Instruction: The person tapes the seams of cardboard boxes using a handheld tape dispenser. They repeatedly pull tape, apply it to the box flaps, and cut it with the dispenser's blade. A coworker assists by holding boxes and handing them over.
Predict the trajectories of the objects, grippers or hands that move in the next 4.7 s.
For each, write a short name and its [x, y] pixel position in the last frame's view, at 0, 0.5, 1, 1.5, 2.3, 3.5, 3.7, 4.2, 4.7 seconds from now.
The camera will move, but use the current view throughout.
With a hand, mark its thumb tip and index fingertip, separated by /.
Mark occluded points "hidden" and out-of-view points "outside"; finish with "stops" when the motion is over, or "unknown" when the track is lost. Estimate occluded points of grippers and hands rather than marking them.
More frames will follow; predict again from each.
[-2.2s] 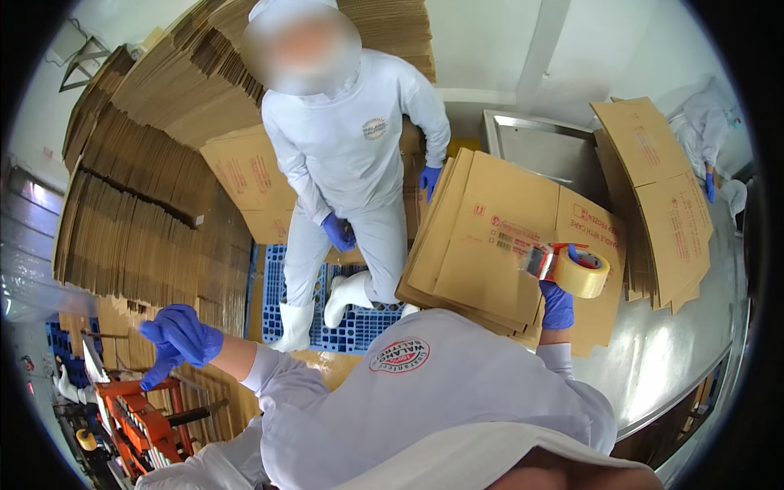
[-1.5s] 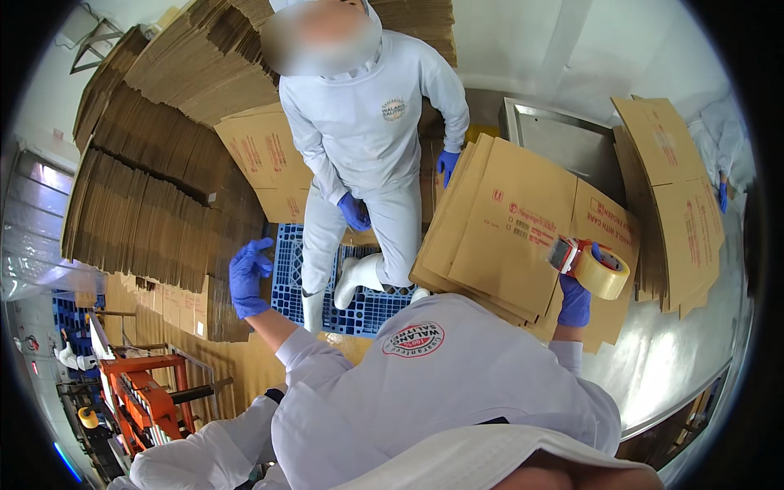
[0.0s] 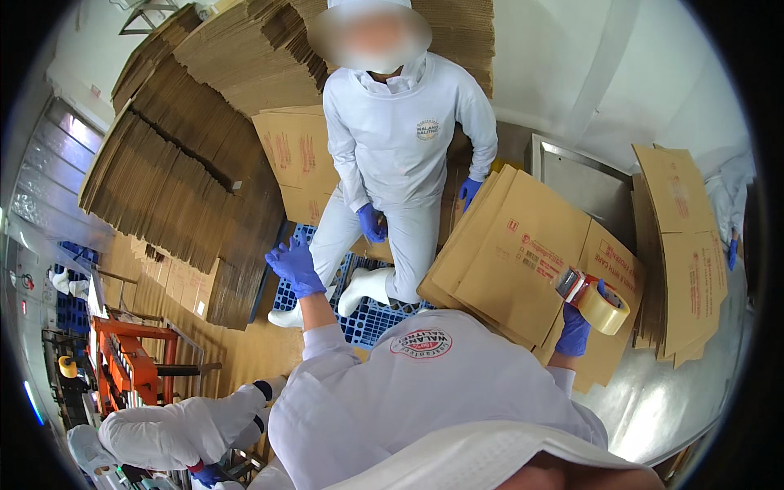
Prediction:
red tape dispenser with clear tape roll: [595, 303] [597, 305] [597, 309] [635, 343] [617, 315] [612, 314] [611, 315] [578, 247] [520, 296]
left hand: [265, 255]/[272, 246] [265, 246]/[276, 237] [360, 226]/[367, 213] [419, 217]/[420, 216] [350, 229]/[402, 225] [460, 307]/[449, 245] [463, 313]/[458, 253] [471, 317]/[477, 261] [477, 318]/[477, 263]
right hand: [604, 285]/[594, 275] [605, 289]/[597, 280] [603, 291]/[597, 285] [647, 329]/[642, 325] [631, 301]/[621, 283] [623, 301]/[615, 288] [617, 297]/[610, 285] [583, 228]/[590, 217] [535, 269]/[533, 267]

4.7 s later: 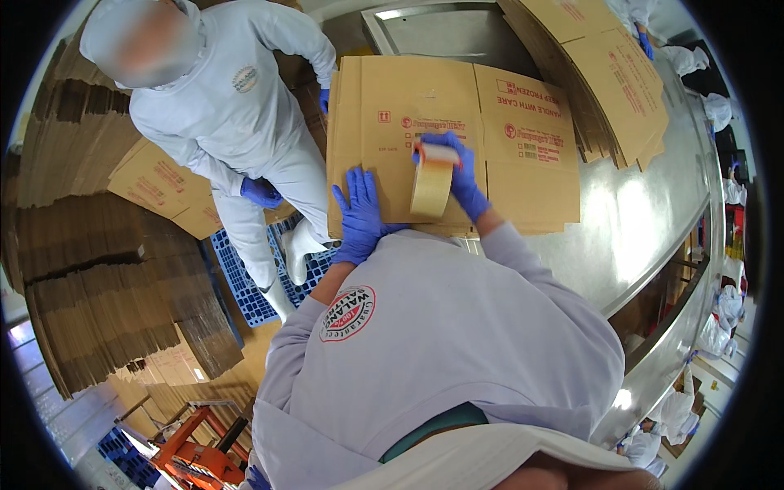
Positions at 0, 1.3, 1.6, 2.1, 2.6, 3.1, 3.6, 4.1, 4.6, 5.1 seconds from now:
red tape dispenser with clear tape roll: [432, 179] [627, 208] [567, 196] [598, 195] [695, 189] [544, 155] [521, 156] [491, 210] [515, 187] [583, 197]
flattened cardboard box with red print: [472, 141] [447, 143] [434, 137] [490, 72] [638, 79] stops
flattened cardboard box with red print: hidden [408, 226] [408, 226] [408, 226] [462, 148] [444, 131] [444, 132] [449, 129] [447, 130] [455, 136]
left hand: [404, 222]/[367, 172] [271, 167]/[271, 146] [329, 159]/[332, 148] [324, 94]/[354, 76] [396, 202]/[373, 148] [374, 177]/[369, 122] [448, 215]/[442, 156] [449, 214]/[442, 157] [451, 211]/[447, 154] [335, 162]/[332, 119]
right hand: [433, 144]/[429, 142] [638, 192]/[628, 176] [571, 180]/[569, 177] [596, 181]/[600, 177] [705, 179]/[698, 160] [556, 131]/[557, 128] [542, 133]/[537, 134] [501, 182]/[503, 180] [519, 175]/[515, 167] [576, 184]/[571, 174]

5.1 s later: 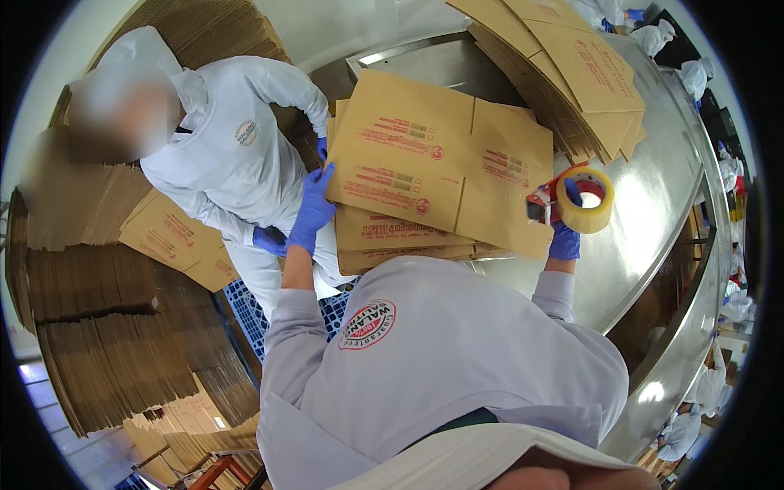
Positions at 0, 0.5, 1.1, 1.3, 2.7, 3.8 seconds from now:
red tape dispenser with clear tape roll: [576, 200] [662, 281] [494, 165] [494, 160] [422, 235] [436, 158]
flattened cardboard box with red print: [447, 165] [408, 153] [433, 171] [428, 165] [461, 172] [461, 172]
left hand: [340, 204]/[333, 164] [221, 161]/[221, 148] [377, 212]/[337, 182] [381, 221]/[339, 194] [413, 249]/[387, 200] [418, 251]/[395, 202]
right hand: [567, 188]/[561, 181] [686, 246]/[668, 255] [493, 153]/[485, 148] [488, 148]/[479, 144] [415, 209]/[417, 196] [434, 164]/[435, 165]

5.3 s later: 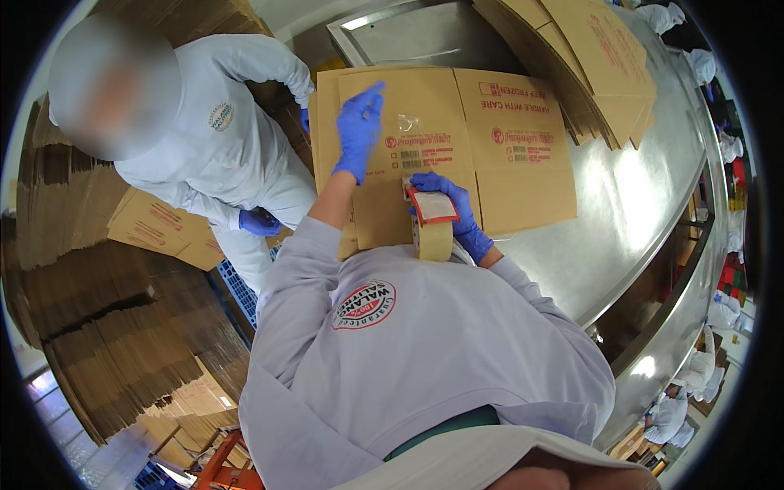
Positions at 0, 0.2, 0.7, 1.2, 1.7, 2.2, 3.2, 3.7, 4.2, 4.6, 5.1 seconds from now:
red tape dispenser with clear tape roll: [431, 218] [426, 209] [473, 187] [579, 190] [588, 207] [674, 157] [521, 131] [535, 143] [494, 197] [520, 150] [520, 190]
flattened cardboard box with red print: [456, 153] [456, 153] [456, 153] [451, 151] [418, 136] [607, 50] stops
flattened cardboard box with red print: hidden hidden hidden hidden hidden [440, 151] [431, 138] [427, 141] stops
left hand: [386, 105]/[385, 90] [416, 155]/[420, 127] [412, 143]/[402, 109] [364, 191]/[338, 176] [287, 178]/[281, 174] [320, 176]/[297, 156] [415, 202]/[415, 162] [396, 209]/[387, 158] unknown
right hand: [416, 208]/[420, 188] [416, 188]/[417, 172] [470, 182]/[464, 168] [576, 204]/[583, 197] [585, 191]/[597, 177] [674, 146]/[678, 139] [485, 128]/[512, 107] [543, 121]/[544, 113] [511, 167]/[503, 164] [526, 144]/[517, 136] [509, 182]/[511, 171]

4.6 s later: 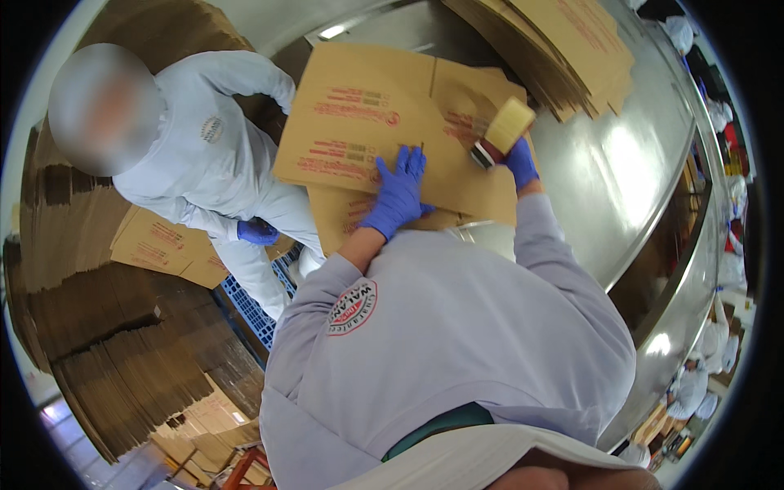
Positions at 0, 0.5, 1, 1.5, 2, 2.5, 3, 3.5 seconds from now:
red tape dispenser with clear tape roll: [502, 132] [507, 172] [518, 181] [523, 164] [641, 221] [601, 199] [465, 136] [409, 134]
flattened cardboard box with red print: [404, 132] [404, 129] [408, 143] [407, 152] [344, 126] [371, 137] [423, 133] [427, 129]
left hand: [428, 207]/[421, 157] [374, 182]/[337, 124] [338, 227]/[291, 192] [303, 223]/[296, 205] [211, 192]/[190, 189] [234, 144]/[203, 150] [380, 196]/[353, 160] [404, 235]/[381, 180]
right hand: [506, 125]/[498, 119] [496, 165]/[497, 155] [502, 185]/[504, 168] [520, 162]/[509, 151] [650, 210]/[640, 197] [607, 199]/[581, 159] [451, 118]/[454, 116] [390, 117]/[389, 100]

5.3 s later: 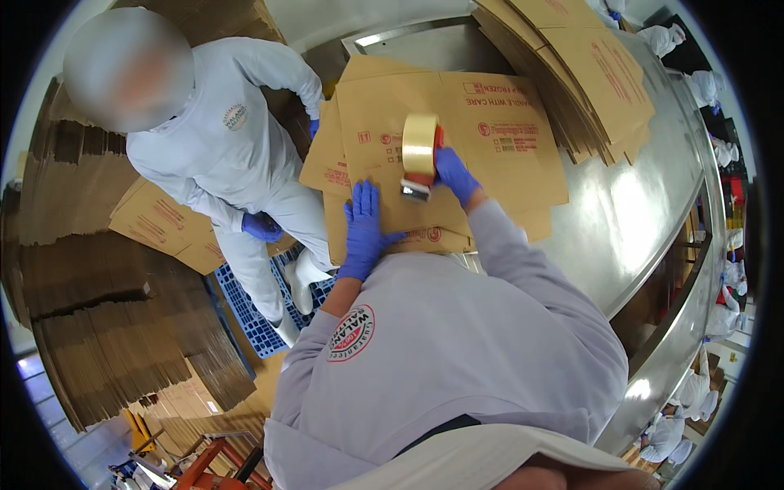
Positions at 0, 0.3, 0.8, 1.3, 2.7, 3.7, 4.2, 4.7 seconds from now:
red tape dispenser with clear tape roll: [420, 154] [514, 172] [550, 211] [583, 216] [567, 172] [483, 159] [493, 166] [504, 191]
flattened cardboard box with red print: [451, 149] [448, 152] [409, 176] [451, 121] [606, 70] stops
flattened cardboard box with red print: [325, 165] [325, 165] hidden hidden [439, 155] [409, 161] stops
left hand: [404, 235]/[377, 187] [371, 206]/[347, 193] [294, 227]/[301, 217] [281, 177]/[290, 168] [337, 201]/[320, 194] [429, 242]/[422, 187] unknown
right hand: [421, 153]/[418, 153] [493, 173]/[494, 157] [536, 199]/[540, 187] [570, 201]/[582, 191] [562, 153]/[567, 154] [485, 140]/[485, 137] [488, 166]/[485, 161] [497, 181]/[494, 174]

